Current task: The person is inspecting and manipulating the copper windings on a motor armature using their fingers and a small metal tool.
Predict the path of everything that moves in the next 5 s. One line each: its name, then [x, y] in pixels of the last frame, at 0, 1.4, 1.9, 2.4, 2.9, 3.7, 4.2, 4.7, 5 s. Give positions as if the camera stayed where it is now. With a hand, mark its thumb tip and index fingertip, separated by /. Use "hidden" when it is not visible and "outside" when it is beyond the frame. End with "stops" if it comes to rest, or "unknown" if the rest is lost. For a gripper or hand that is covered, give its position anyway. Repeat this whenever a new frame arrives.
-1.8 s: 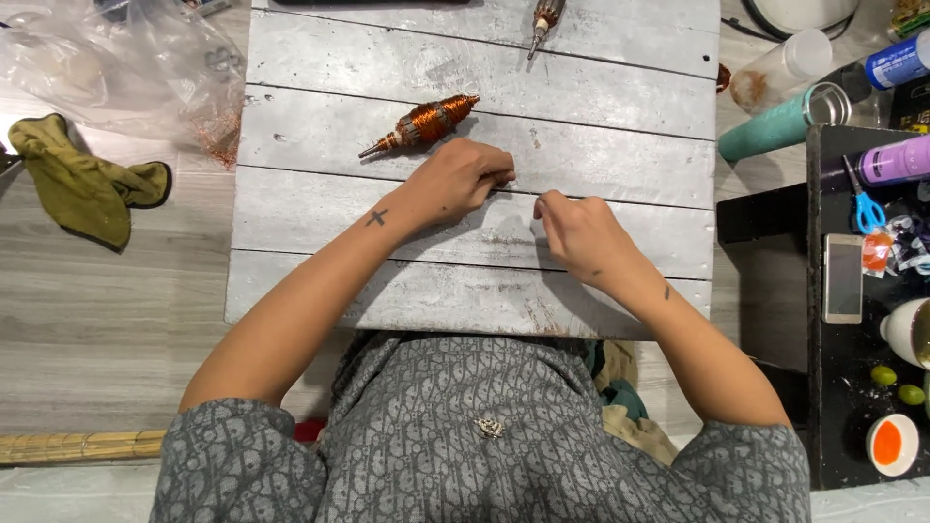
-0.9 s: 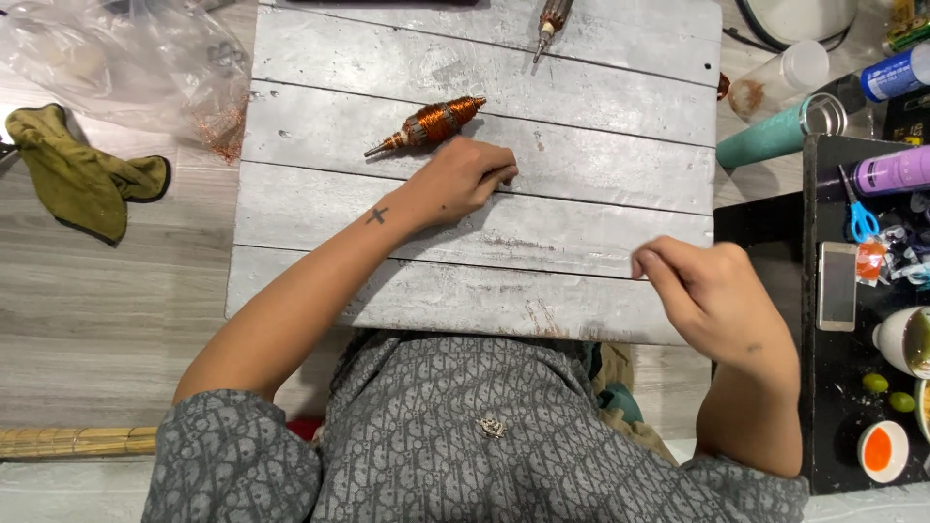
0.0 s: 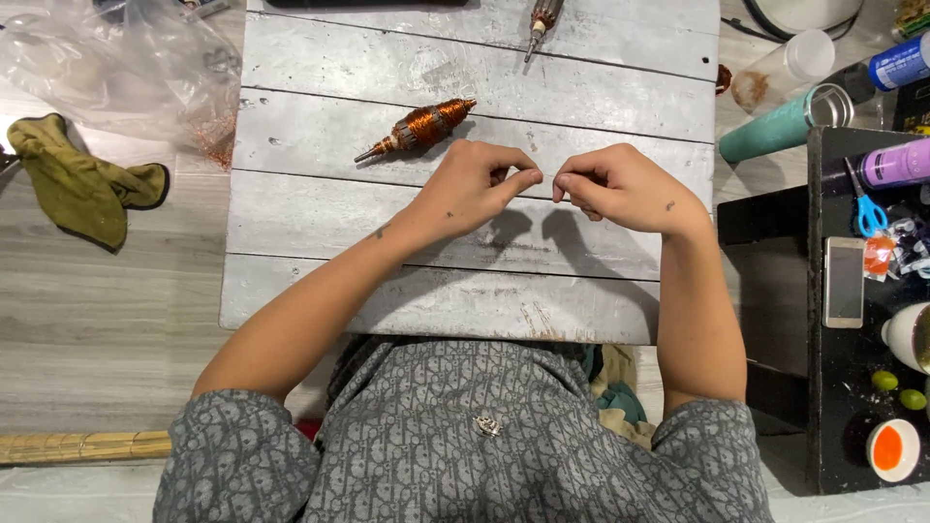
copper-wound motor armature: [421, 128] [421, 128] [421, 128] [421, 128] [421, 128] [432, 125] [430, 94] [448, 123] [502, 203]
left hand: [535, 170]/[541, 179] [529, 180]/[526, 190] [519, 157]/[519, 170] [509, 151]/[511, 160] [430, 90]/[430, 72] [433, 144]/[416, 111] [444, 119]/[428, 77] [459, 153]/[459, 116] [492, 233]/[490, 190]
right hand: [568, 179]/[583, 209] [543, 189]/[554, 204] [570, 172]/[581, 190] [602, 162]/[601, 180] [741, 200]/[734, 225] [449, 168]/[468, 162] [471, 155]/[476, 159] [488, 200]/[502, 202] [571, 215]/[554, 227]

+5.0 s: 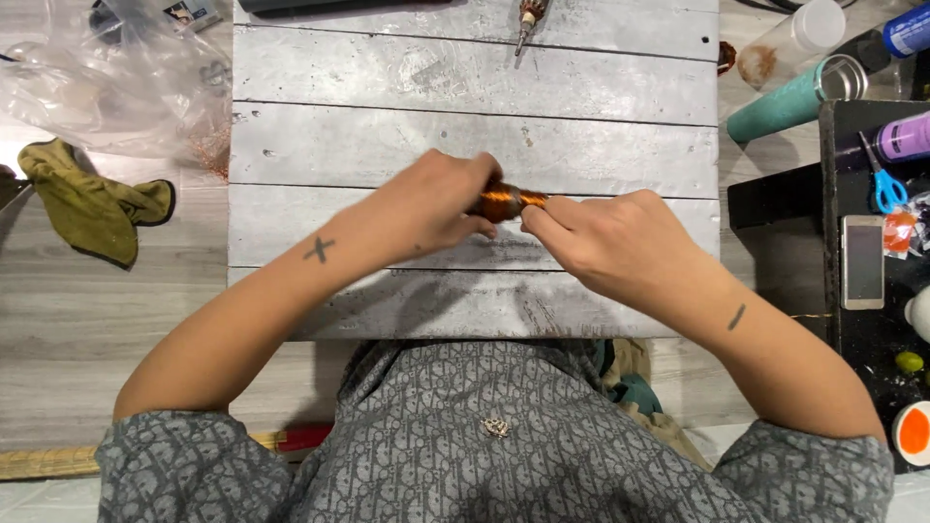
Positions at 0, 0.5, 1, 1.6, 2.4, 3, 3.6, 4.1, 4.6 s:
copper-wound motor armature: [497, 202] [510, 190] [516, 201] [499, 179] [504, 179] [467, 141] [459, 123] [408, 96] [419, 94]
left hand: [489, 234]/[485, 190] [494, 213]/[509, 154] [499, 218]/[513, 166] [477, 196]/[490, 151] [494, 193]/[509, 150] [477, 170]/[479, 113] [470, 156]/[471, 107] [418, 102]/[429, 74] [421, 105]/[432, 77]
right hand: [566, 212]/[550, 225] [514, 226]/[514, 228] [529, 188]/[514, 182] [519, 201]/[511, 213] [516, 166]/[499, 178] [499, 153]/[507, 189] [484, 153]/[509, 175] unknown

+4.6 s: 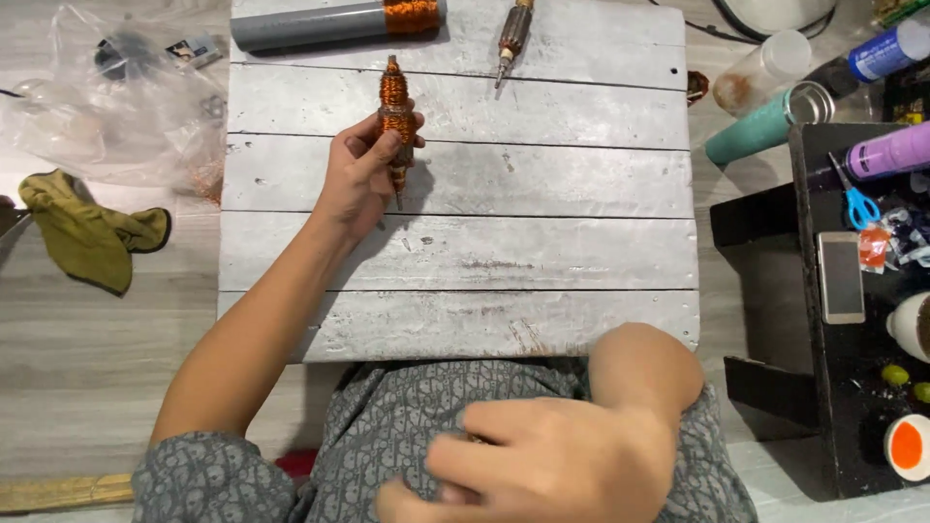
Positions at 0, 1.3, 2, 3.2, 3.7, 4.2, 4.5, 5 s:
copper-wound motor armature: [395, 125] [442, 174] [459, 151] [454, 156] [455, 157] [485, 133] [497, 124] [572, 142]
left hand: [401, 134]/[412, 109] [439, 189]/[450, 118] [461, 184]/[451, 120] [425, 155]/[426, 155] [437, 162]/[436, 156] [424, 166]/[440, 148] [435, 183]/[450, 151] [457, 148]/[460, 123]
right hand: [371, 498]/[335, 499] [444, 188]/[424, 154] [456, 162]/[448, 150] [450, 165]/[450, 153] [453, 161]/[451, 157] [493, 130]/[480, 128] [505, 123]/[507, 126] [575, 139]/[574, 140]

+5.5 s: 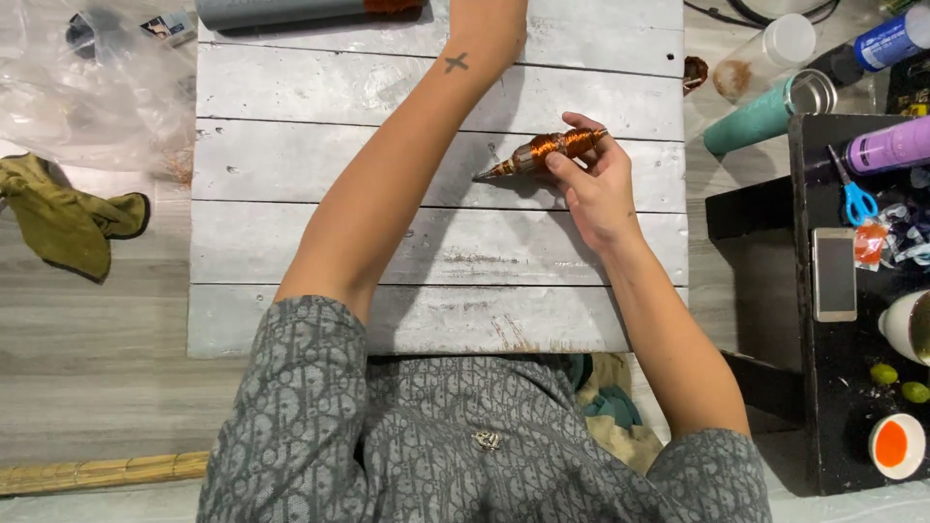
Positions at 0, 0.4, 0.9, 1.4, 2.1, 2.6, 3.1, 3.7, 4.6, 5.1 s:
copper-wound motor armature: [545, 153] [525, 168] [517, 175] stops
dark steel motor armature: [466, 55] [461, 72] [390, 154] [394, 169] [385, 163] stops
left hand: [515, 45]/[500, 41] [439, 93]/[436, 87] [392, 127]/[390, 99] [423, 189]/[425, 139] [454, 200]/[441, 172] [457, 192]/[440, 181] [443, 189]/[440, 162] [439, 183]/[419, 184] [447, 189]/[430, 183] [411, 177]/[405, 173]
right hand: [551, 157]/[564, 119] [524, 182]/[544, 126] [518, 192]/[533, 138] [521, 192]/[523, 142] [525, 196]/[519, 166] stops

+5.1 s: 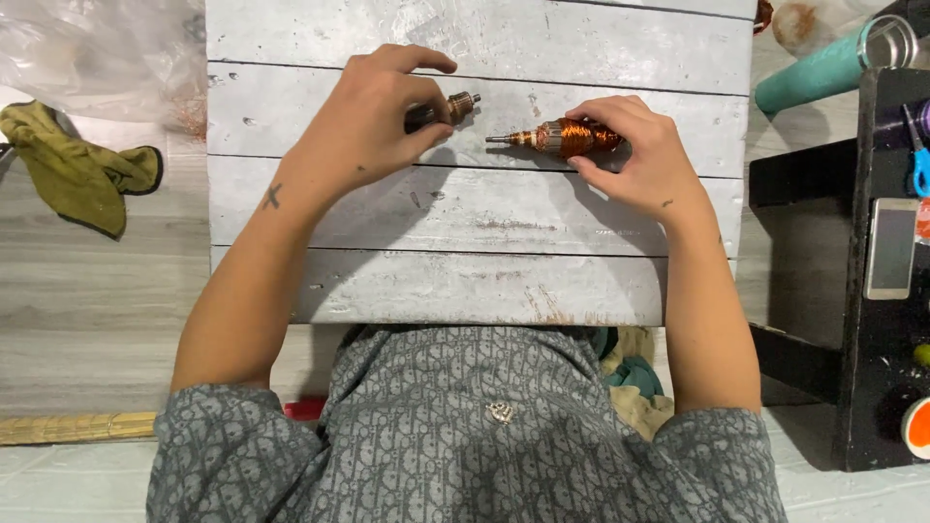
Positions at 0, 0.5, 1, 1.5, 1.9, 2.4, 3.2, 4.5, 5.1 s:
copper-wound motor armature: [565, 137] [565, 136] [559, 139] [570, 129] [578, 119] [582, 114] [601, 99] [617, 93] [615, 95]
left hand: [450, 133]/[443, 128] [446, 116]/[440, 122] [445, 95]/[441, 101] [465, 190]/[457, 196] [460, 234]/[453, 244] [435, 149]/[402, 170] [440, 135]/[410, 167] [422, 129]/[393, 160] [421, 133]/[376, 175]
right hand: [575, 157]/[570, 119] [577, 155]/[572, 117] [566, 156]/[548, 117] [559, 146]/[565, 97] [567, 136]/[578, 86] [572, 130]/[587, 80] [587, 118]/[611, 73] [607, 109]/[631, 64] [607, 110]/[633, 64]

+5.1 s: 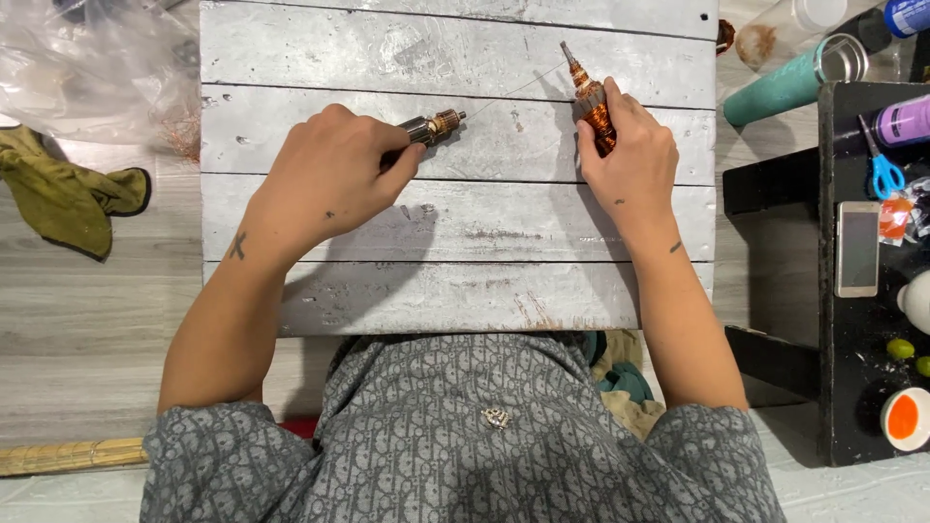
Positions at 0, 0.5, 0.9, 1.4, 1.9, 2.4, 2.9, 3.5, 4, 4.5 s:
left hand: [412, 146]/[369, 186] [409, 140]/[363, 178] [415, 146]/[381, 184] [398, 101]/[375, 141] [317, 99]/[354, 108] [339, 112]/[369, 128] [363, 107]/[385, 127] [420, 141]/[411, 126] [318, 25]/[343, 44] [347, 61]/[366, 67]
right hand: [586, 123]/[607, 80] [579, 124]/[618, 72] [454, 155]/[441, 111] [457, 127]/[448, 128] [467, 136]/[481, 146] [461, 145]/[475, 150] [461, 145]/[473, 150] [467, 139]/[482, 146] [436, 163]/[454, 166] [418, 166]/[435, 167]

